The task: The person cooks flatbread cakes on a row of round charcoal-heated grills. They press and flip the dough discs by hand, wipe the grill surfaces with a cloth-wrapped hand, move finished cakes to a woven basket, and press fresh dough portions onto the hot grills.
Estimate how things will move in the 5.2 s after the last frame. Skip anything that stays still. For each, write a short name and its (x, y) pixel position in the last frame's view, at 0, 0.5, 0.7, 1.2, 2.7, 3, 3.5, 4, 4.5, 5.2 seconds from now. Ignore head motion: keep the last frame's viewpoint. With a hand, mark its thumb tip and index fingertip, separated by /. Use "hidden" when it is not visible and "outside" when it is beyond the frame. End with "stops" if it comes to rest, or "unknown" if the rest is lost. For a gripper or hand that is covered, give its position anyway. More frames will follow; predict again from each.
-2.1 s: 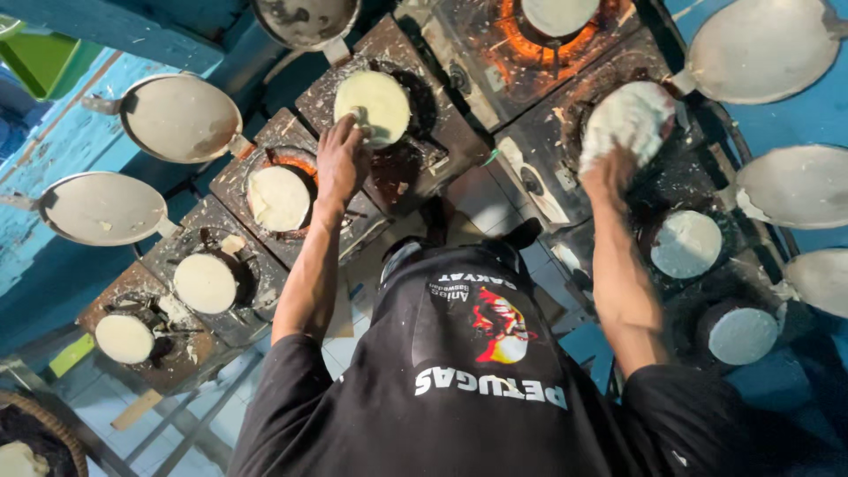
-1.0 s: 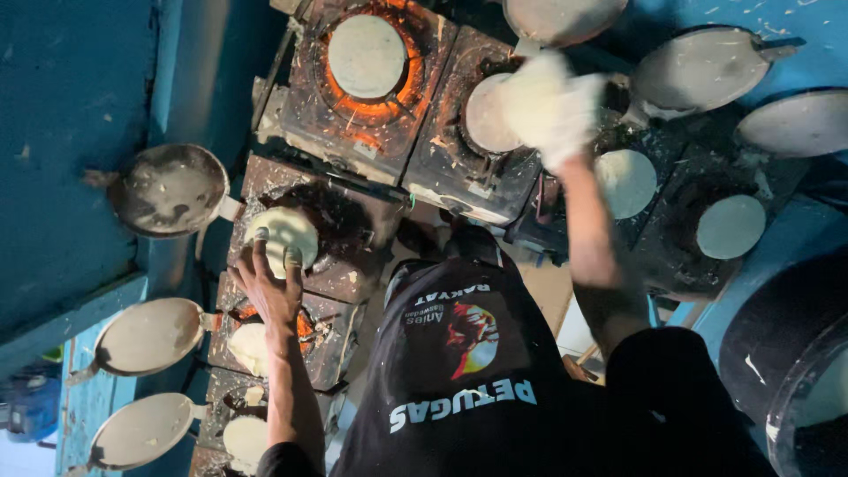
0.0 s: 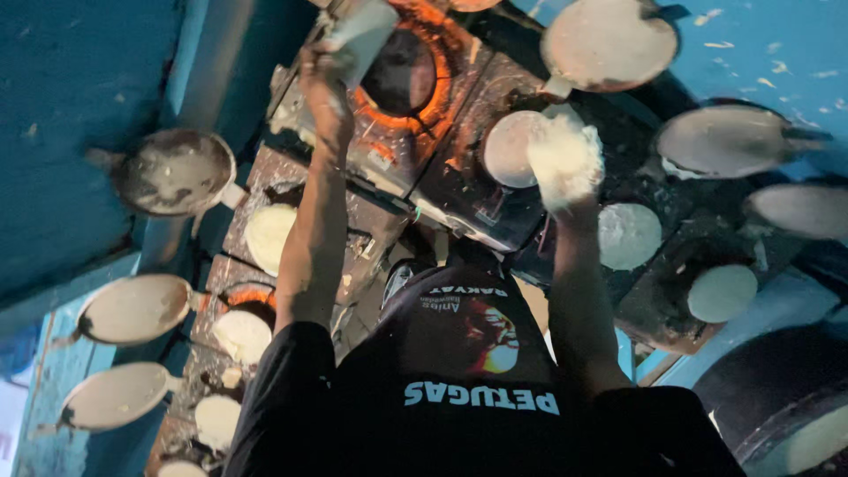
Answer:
lump of sticky white dough: (566, 156) (380, 72) (371, 82) (373, 82) (347, 132) (375, 60) (316, 233) (268, 294) (269, 299) (279, 262)
stack of pale yellow flatbreads: (273, 238) (264, 242) (265, 249) (264, 261) (279, 254) (279, 257) (261, 268) (223, 387) (230, 384) (231, 385)
left hand: (315, 50)/(327, 28) (277, 264)/(266, 242) (282, 283)/(275, 266) (303, 288)/(280, 272) (307, 276)/(290, 259) (317, 284)/(292, 266) (267, 291)/(248, 282) (244, 398)/(220, 389) (248, 402)/(235, 392) (253, 407)/(236, 394)
right hand: (549, 153)/(559, 131) (371, 80)/(362, 67) (355, 100)/(350, 86) (366, 101)/(365, 89) (356, 138)/(352, 132) (373, 74)/(372, 67) (304, 240)/(299, 238) (272, 319)/(262, 301) (274, 324)/(271, 304) (268, 280)/(266, 258)

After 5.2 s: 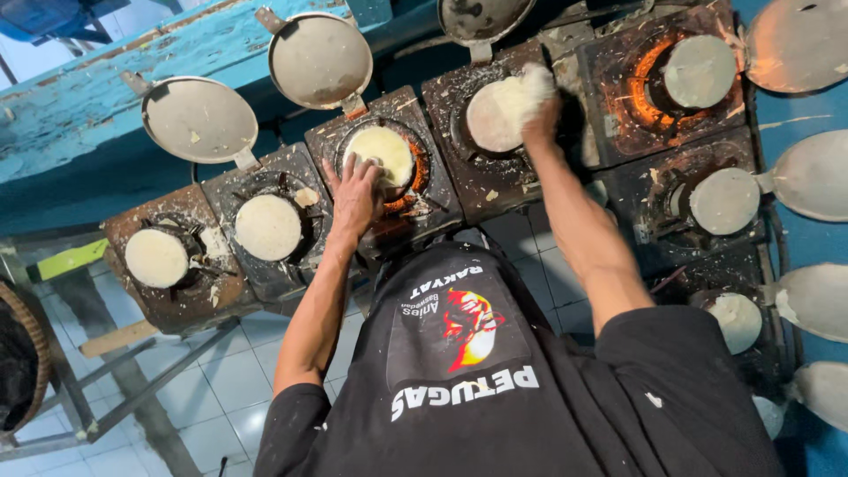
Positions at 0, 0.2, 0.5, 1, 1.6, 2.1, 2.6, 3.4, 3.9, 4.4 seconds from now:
lump of sticky white dough: (525, 93) (507, 107) (594, 70) (543, 125) (347, 187) (356, 170) (373, 165) (381, 186) (343, 264) (247, 235)
stack of pale yellow flatbreads: (378, 159) (381, 159) (385, 160) (379, 157) (247, 240) (250, 244) (258, 237) (263, 240) (147, 237) (122, 282)
left hand: (377, 194)/(381, 168) (381, 196)/(386, 168) (390, 211)/(390, 174) (368, 178)/(362, 165) (260, 269)/(251, 250) (253, 278)/(257, 259) (264, 280)/(262, 254) (265, 279)/(266, 256) (137, 262)/(127, 248) (130, 316)/(127, 302)
right hand: (501, 99)/(512, 83) (493, 109)/(498, 89) (579, 62)/(587, 56) (559, 93)/(539, 92) (322, 209)/(322, 192) (333, 186)/(348, 150) (361, 169)/(372, 148) (380, 160)/(367, 159) (348, 237)/(342, 237) (236, 257)/(241, 247)

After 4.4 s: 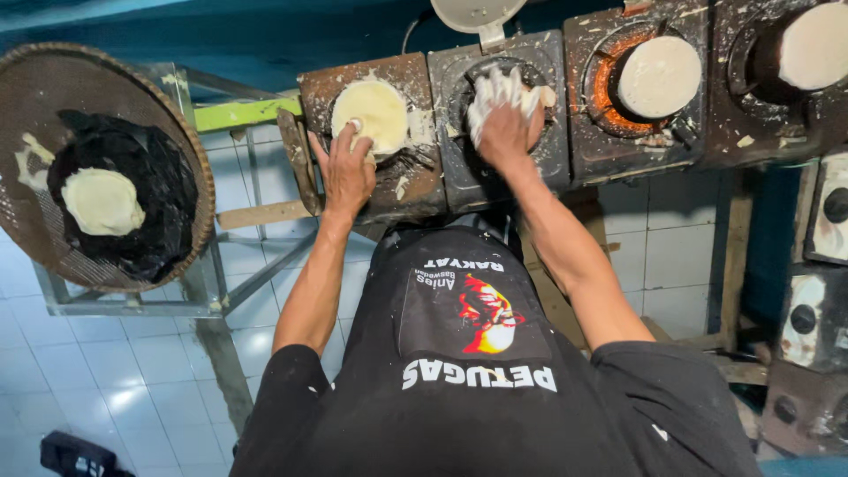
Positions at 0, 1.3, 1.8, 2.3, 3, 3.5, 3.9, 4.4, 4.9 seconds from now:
lump of sticky white dough: (501, 101) (536, 100) (632, 50) (607, 119) (427, 199) (395, 208) (370, 212) (378, 117) (382, 118)
stack of pale yellow flatbreads: (370, 118) (370, 117) (370, 121) (375, 119) (75, 190) (162, 149) (144, 154) (147, 160) (147, 160)
left hand: (363, 162)/(369, 144) (388, 153)/(382, 133) (401, 166)/(388, 136) (396, 152)/(384, 136) (19, 209)/(21, 202) (144, 185)/(150, 176) (188, 159)/(146, 141) (240, 185)/(237, 156) (289, 154)/(321, 142)
right hand: (480, 125)/(482, 116) (512, 102)/(520, 86) (617, 42)/(599, 52) (635, 85)/(601, 89) (449, 178)/(423, 168) (414, 187)/(390, 178) (379, 192)/(366, 193) (367, 136)/(361, 120) (368, 145)/(372, 131)

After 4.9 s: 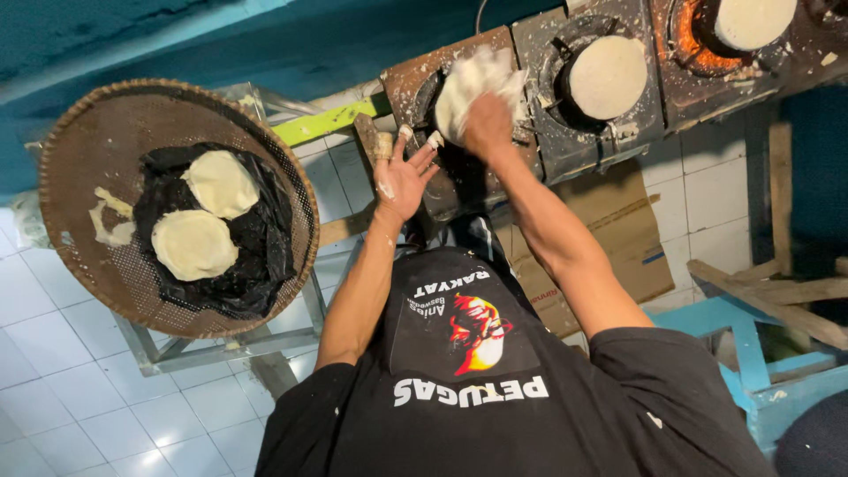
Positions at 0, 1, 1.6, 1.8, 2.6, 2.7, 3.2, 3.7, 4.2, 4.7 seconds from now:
lump of sticky white dough: (474, 90) (519, 74) (610, 84) (708, 116) outside outside outside outside outside outside
left hand: (384, 146)/(409, 128) (397, 155)/(417, 139) (446, 176)/(439, 155) (544, 170)/(531, 145) outside outside outside outside outside outside
right hand: (463, 121)/(462, 106) (524, 61)/(516, 49) (667, 42)/(607, 53) (735, 103)/(675, 100) outside outside outside outside/(845, 443) outside outside

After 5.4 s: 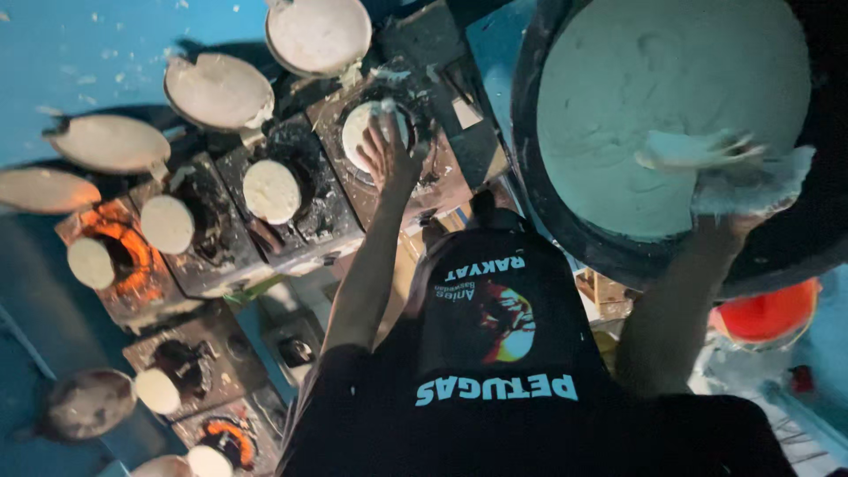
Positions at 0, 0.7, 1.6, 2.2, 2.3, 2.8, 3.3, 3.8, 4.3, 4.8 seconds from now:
lump of sticky white dough: (722, 166) (686, 136) (369, 138) (398, 133) (402, 117) (380, 117) (446, 52) (420, 105) (237, 180) (275, 172)
stack of pale round flatbreads: (375, 135) (375, 124) (250, 195) (245, 192) (243, 193) (243, 193) (247, 195) (240, 195) (90, 216) (117, 243)
left hand: (424, 140)/(387, 105) (375, 129)/(375, 113) (265, 210)/(259, 193) (258, 204)/(248, 185) (263, 209)/(248, 190) (266, 199)/(252, 185) (284, 210)/(255, 187) (270, 211)/(249, 189) (119, 227)/(114, 216) (151, 265)/(135, 241)
right hand: (783, 183)/(766, 137) (695, 152)/(730, 100) (356, 179)/(345, 154) (400, 169)/(396, 146) (397, 141)/(397, 118) (376, 147)/(373, 124) (431, 80)/(432, 60) (417, 110)/(410, 92) (223, 204)/(212, 189) (260, 176)/(269, 164)

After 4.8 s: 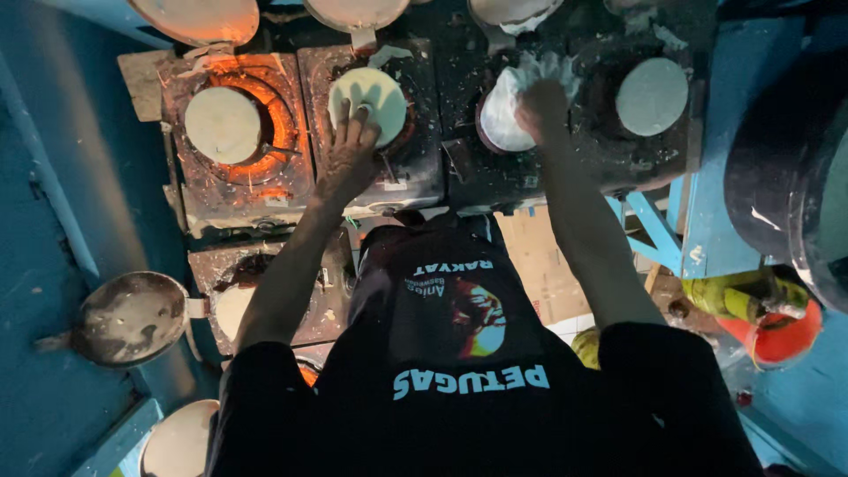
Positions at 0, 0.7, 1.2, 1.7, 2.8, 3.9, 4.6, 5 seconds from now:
lump of sticky white dough: (530, 90) (526, 101) (537, 90) (590, 84) (369, 116) (383, 86) (422, 36) (355, 49)
stack of pale round flatbreads: (367, 106) (374, 102) (395, 95) (400, 93) (228, 337) (218, 310) stops
thin round white flatbread: (223, 125) (223, 125) (223, 125) (223, 125) (223, 125) (224, 122) (206, 112) (145, 247)
left hand: (379, 149)/(384, 112) (382, 149)/(386, 105) (381, 133)/(394, 106) (386, 130)/(400, 100) (267, 342)/(250, 331) (244, 159)/(215, 120) (160, 106)/(162, 92) (143, 271)/(129, 269)
right hand: (511, 88)/(520, 78) (506, 111)/(513, 95) (531, 106)/(527, 82) (590, 71)/(583, 56) (362, 143)/(342, 114) (357, 89)/(352, 59) (420, 0)/outside (325, 34)/(309, 29)

